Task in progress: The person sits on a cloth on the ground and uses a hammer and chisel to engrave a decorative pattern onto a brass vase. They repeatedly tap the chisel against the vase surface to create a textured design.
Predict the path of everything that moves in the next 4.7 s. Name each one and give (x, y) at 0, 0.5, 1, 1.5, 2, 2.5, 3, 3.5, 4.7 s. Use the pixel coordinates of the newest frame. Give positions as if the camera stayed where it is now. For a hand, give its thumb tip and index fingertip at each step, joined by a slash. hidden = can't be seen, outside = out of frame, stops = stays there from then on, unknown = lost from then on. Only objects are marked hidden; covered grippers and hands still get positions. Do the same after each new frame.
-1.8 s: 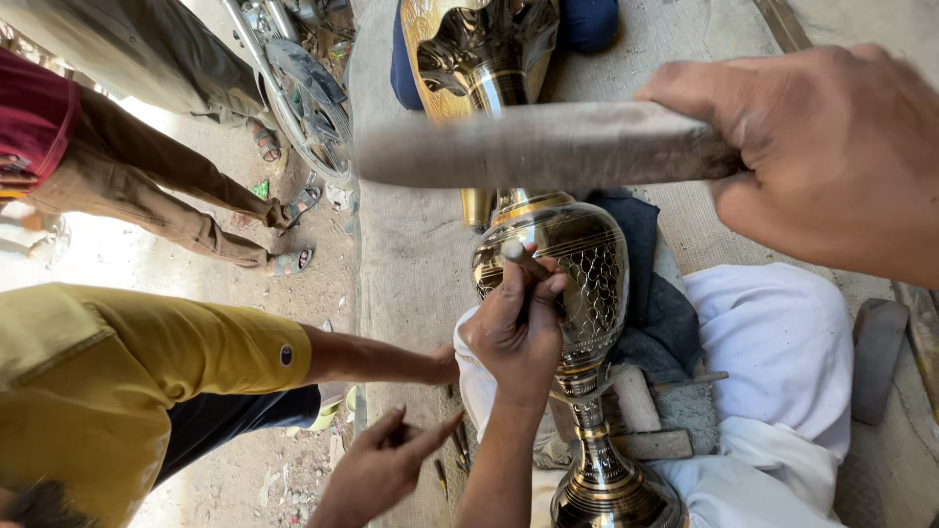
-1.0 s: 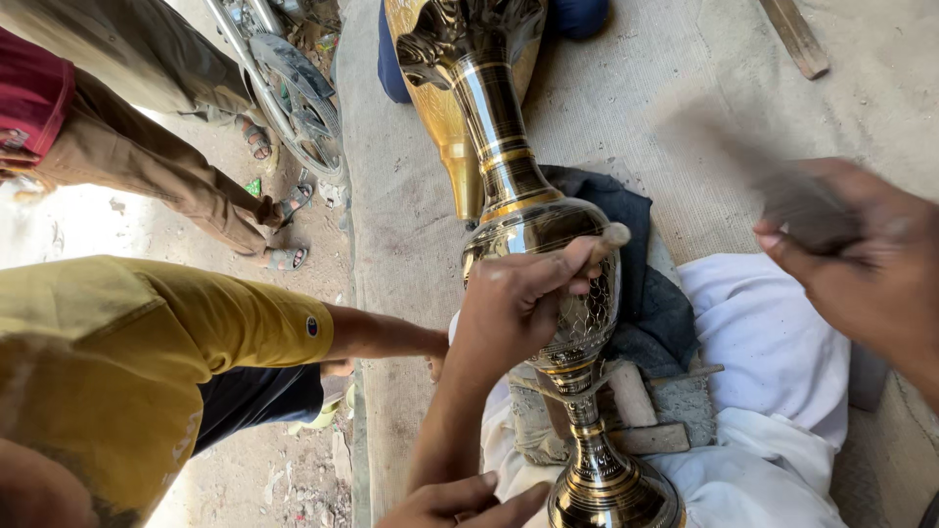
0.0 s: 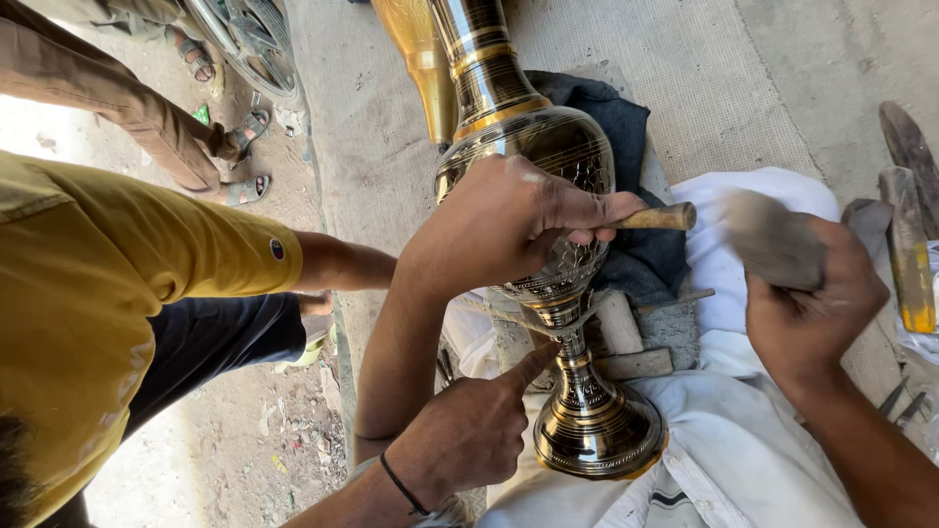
flat wooden mallet stick: (773, 242) (735, 155) (632, 136) (718, 76) outside outside outside (733, 152) outside
small engraving chisel: (634, 219) (369, 135) (396, 138) (452, 130) (508, 96) (496, 148) (536, 124) (603, 151) (475, 157)
left hand: (563, 235)/(613, 221) (407, 145)/(363, 103) (397, 124)/(384, 91) (502, 158)/(448, 104) (533, 134)/(496, 68) (509, 163)/(466, 118) (538, 156)/(531, 96) (569, 176)/(616, 125) (500, 165)/(470, 129)
right hand: (747, 245)/(773, 228) (676, 247)/(694, 209) (596, 229)/(613, 198) (666, 188)/(694, 145) (683, 18)/outside outside (743, 27)/outside (750, 195)/(755, 159) outside

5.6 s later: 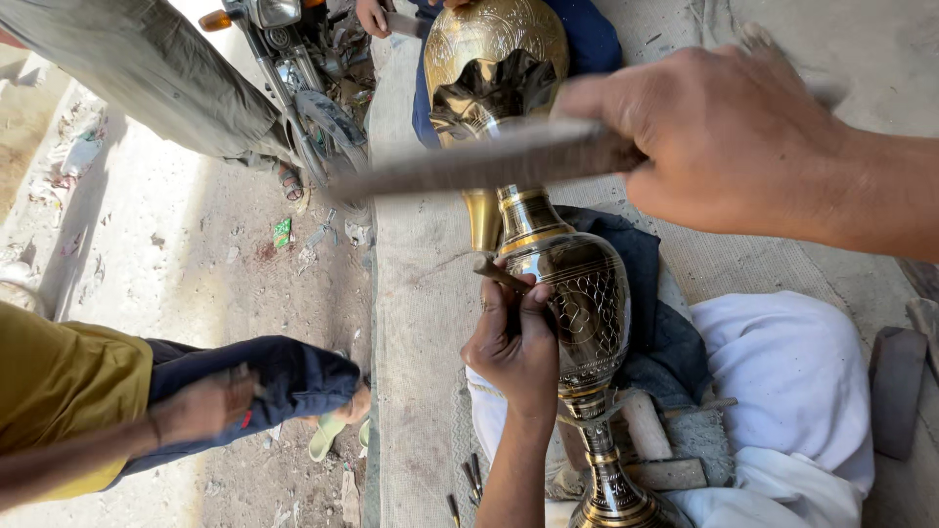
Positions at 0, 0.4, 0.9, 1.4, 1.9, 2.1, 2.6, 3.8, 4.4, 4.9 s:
flat wooden mallet stick: (550, 151) (631, 164) (789, 193) (768, 318) (692, 300) (687, 276) (624, 209) (730, 166) (885, 333) (748, 303)
small engraving chisel: (508, 280) (536, 264) (583, 274) (597, 297) (533, 266) (553, 265) (543, 273) (574, 281) (621, 317) (529, 286)
left hand: (530, 286)/(506, 258) (542, 280)/(540, 248) (556, 291)/(579, 269) (561, 315)/(602, 282) (543, 294)/(531, 249) (559, 293)/(549, 243) (550, 291)/(546, 258) (554, 303)/(568, 268) (563, 332)/(615, 308) (549, 303)/(532, 262)
right hand: (633, 162)/(572, 132) (684, 172)/(650, 142) (738, 280)/(733, 245) (733, 330)/(743, 312) (750, 348)/(746, 306) (747, 299)/(726, 252) (699, 205)/(666, 178) (770, 257)/(727, 213) (780, 340)/(792, 326) (774, 347)/(774, 306)

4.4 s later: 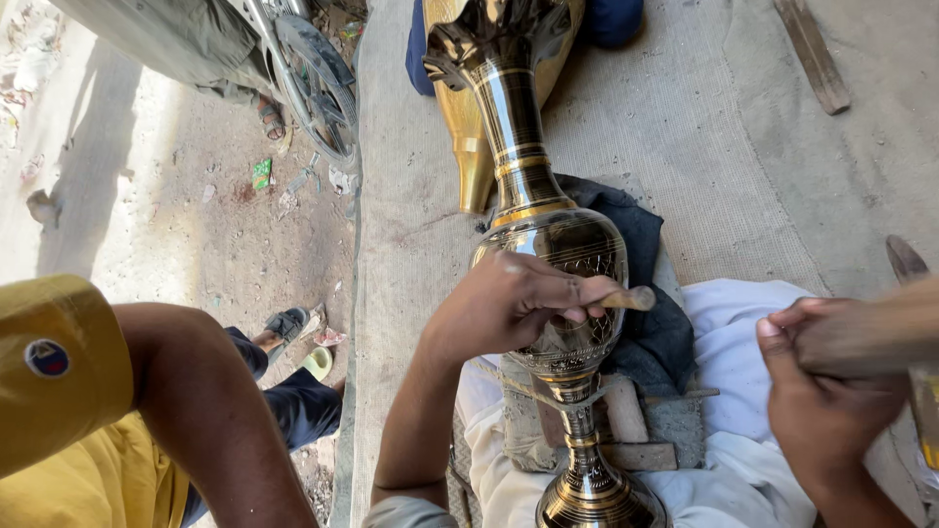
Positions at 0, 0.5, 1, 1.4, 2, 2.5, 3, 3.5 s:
flat wooden mallet stick: (873, 334) (739, 291) (656, 181) (639, 189) (613, 214) (751, 193) (867, 321) (728, 378)
small engraving chisel: (612, 299) (520, 260) (540, 260) (522, 284) (515, 293) (565, 271) (607, 302) (632, 354)
left hand: (550, 310)/(607, 291) (539, 279)/(525, 235) (541, 276)/(546, 247) (544, 288)/(512, 256) (540, 291)/(525, 264) (543, 287)/(566, 252) (561, 318)/(605, 286) (562, 336)/(604, 346)
right hand: (766, 332)/(781, 319) (758, 337)/(765, 296) (769, 186)/(703, 134) (753, 181)/(690, 150) (740, 197)/(665, 160) (764, 236)/(772, 189) (751, 322)/(774, 309) (736, 357)/(758, 349)

